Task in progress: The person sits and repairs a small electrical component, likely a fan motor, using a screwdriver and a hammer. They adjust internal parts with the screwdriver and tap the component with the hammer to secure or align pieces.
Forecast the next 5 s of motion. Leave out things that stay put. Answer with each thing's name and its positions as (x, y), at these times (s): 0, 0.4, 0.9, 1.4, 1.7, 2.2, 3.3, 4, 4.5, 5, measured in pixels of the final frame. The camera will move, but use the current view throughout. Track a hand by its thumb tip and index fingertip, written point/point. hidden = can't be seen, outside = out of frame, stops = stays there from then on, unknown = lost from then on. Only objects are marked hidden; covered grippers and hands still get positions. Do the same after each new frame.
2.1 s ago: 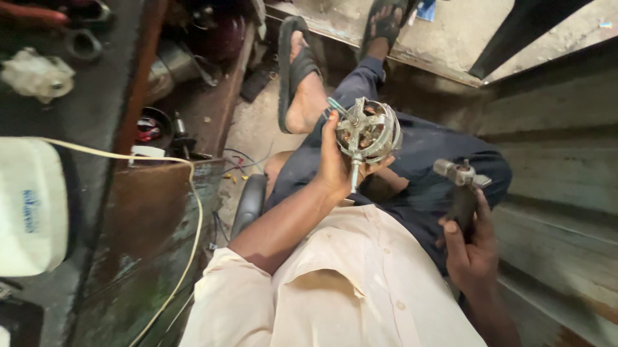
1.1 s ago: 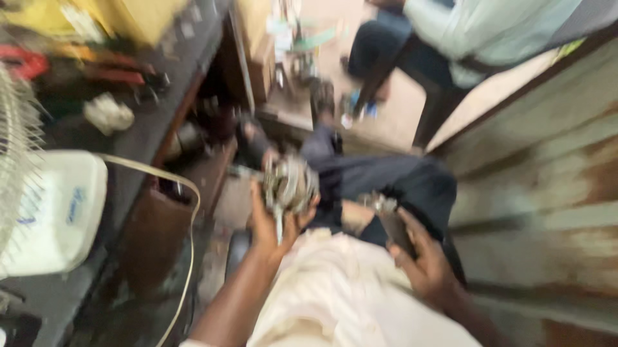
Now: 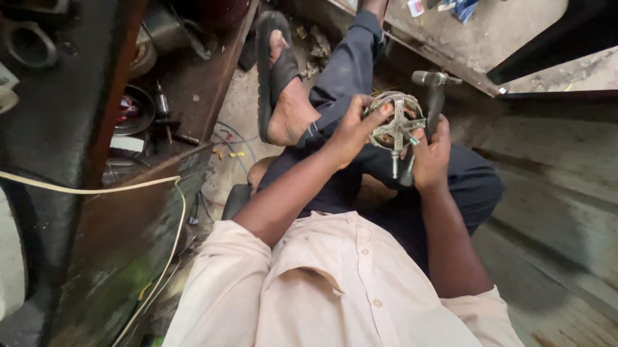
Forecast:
small metal fan motor: (395, 121) (389, 114) (384, 105) (383, 103) (380, 103) (379, 103) stops
hammer with black handle: (432, 114) (421, 107) (434, 112) (429, 162) (418, 173) (416, 163) (381, 163) (385, 155) (429, 160) (393, 154)
left hand: (384, 109)/(380, 105) (372, 96)/(383, 98) (373, 90)/(385, 96) (374, 89)/(380, 94) (372, 90)/(379, 99) (375, 93)/(369, 92) (363, 84)/(381, 98) (368, 88)/(381, 95) (357, 83)/(372, 87) (364, 87)/(383, 97)
right hand: (417, 127)/(425, 110) (413, 108)/(410, 104) (426, 112)/(425, 106) (417, 183)/(436, 157) (410, 194)/(421, 168) (409, 182)/(429, 151) (378, 180)/(380, 153) (387, 173)/(387, 144) (419, 175)/(443, 147) (390, 172)/(396, 141)

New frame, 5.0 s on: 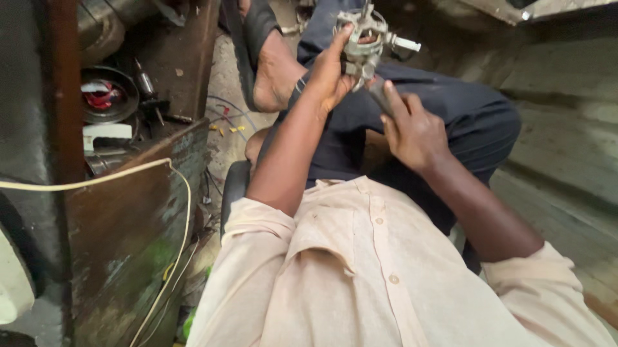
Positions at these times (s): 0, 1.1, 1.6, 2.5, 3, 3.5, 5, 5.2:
small metal fan motor: (364, 40) (365, 42) (364, 47) (362, 65) (360, 59) (366, 60) (380, 58) (364, 80)
hammer with black handle: (386, 100) (391, 130) (491, 93) (460, 112) (469, 105) (468, 89) outside outside
left hand: (348, 26)/(373, 36) (347, 34)/(364, 36) (350, 43)/(357, 42) (348, 59)/(364, 52) (346, 55)/(358, 49) (350, 53)/(369, 51) (359, 56)/(378, 47) (347, 79)/(363, 75)
right hand: (385, 121)/(389, 84) (388, 147)/(398, 112) (454, 115)/(494, 68) (445, 135)/(465, 100) (461, 114)/(463, 89) (459, 112)/(467, 84) (326, 72)/(321, 26) (437, 114)/(451, 92)

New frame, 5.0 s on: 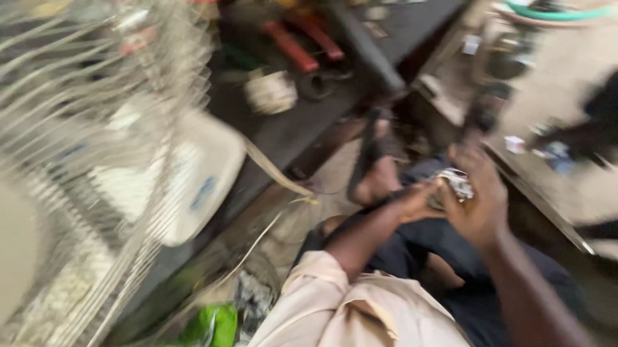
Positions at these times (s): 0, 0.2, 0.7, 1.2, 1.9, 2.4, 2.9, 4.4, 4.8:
small metal fan motor: (452, 187) (435, 196) (422, 186) (421, 187) (423, 187) (423, 187) (439, 191) (331, 219) (332, 235)
left hand: (438, 179)/(451, 179) (424, 190)/(435, 192) (416, 180)/(424, 179) (415, 181)/(422, 179) (418, 181)/(424, 179) (419, 180)/(424, 178) (432, 182)/(434, 178) (333, 218)/(325, 193) (331, 230)/(329, 212)
right hand: (439, 179)/(452, 154) (495, 244)/(511, 232) (485, 246)/(501, 236) (481, 247)/(496, 237) (476, 244)/(491, 235) (477, 243)/(489, 233) (521, 234)/(530, 230) (186, 71)/(169, 44) (565, 308)/(585, 300)

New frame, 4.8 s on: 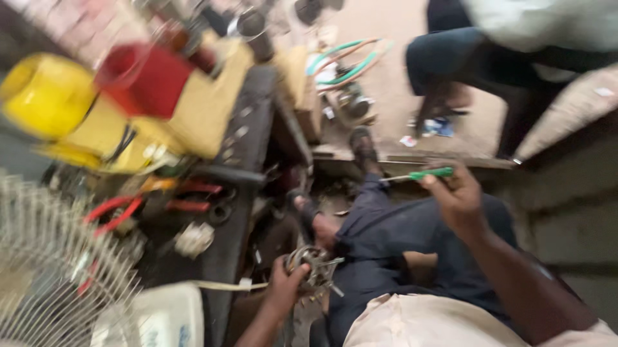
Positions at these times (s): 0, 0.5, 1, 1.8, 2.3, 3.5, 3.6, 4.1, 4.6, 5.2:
small metal fan motor: (310, 269) (348, 228) (348, 201) (343, 180) (343, 180) (345, 179) stops
green-handled screwdriver: (421, 174) outside (420, 147) (371, 163) (366, 169) stops
left hand: (304, 265)/(296, 257) (333, 233)/(342, 211) (330, 199)/(347, 189) (327, 176)/(352, 173) stops
right hand: (427, 175)/(429, 163) outside (432, 150)/(438, 147) (371, 168)/(369, 166) (360, 176)/(356, 169) stops

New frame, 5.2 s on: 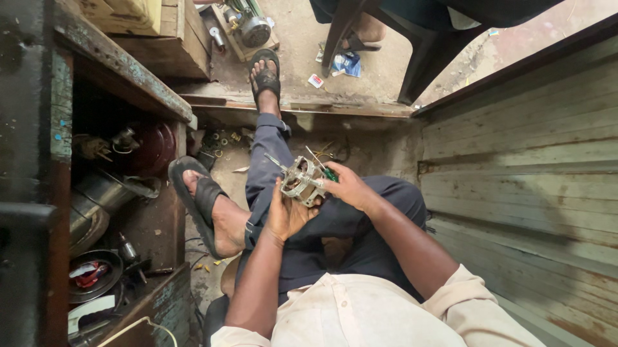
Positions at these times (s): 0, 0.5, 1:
left hand: (278, 178)/(311, 177) (273, 175)/(305, 166) (286, 183)/(299, 162)
right hand: (319, 183)/(316, 172) (317, 179)/(319, 168) (310, 173)/(327, 166)

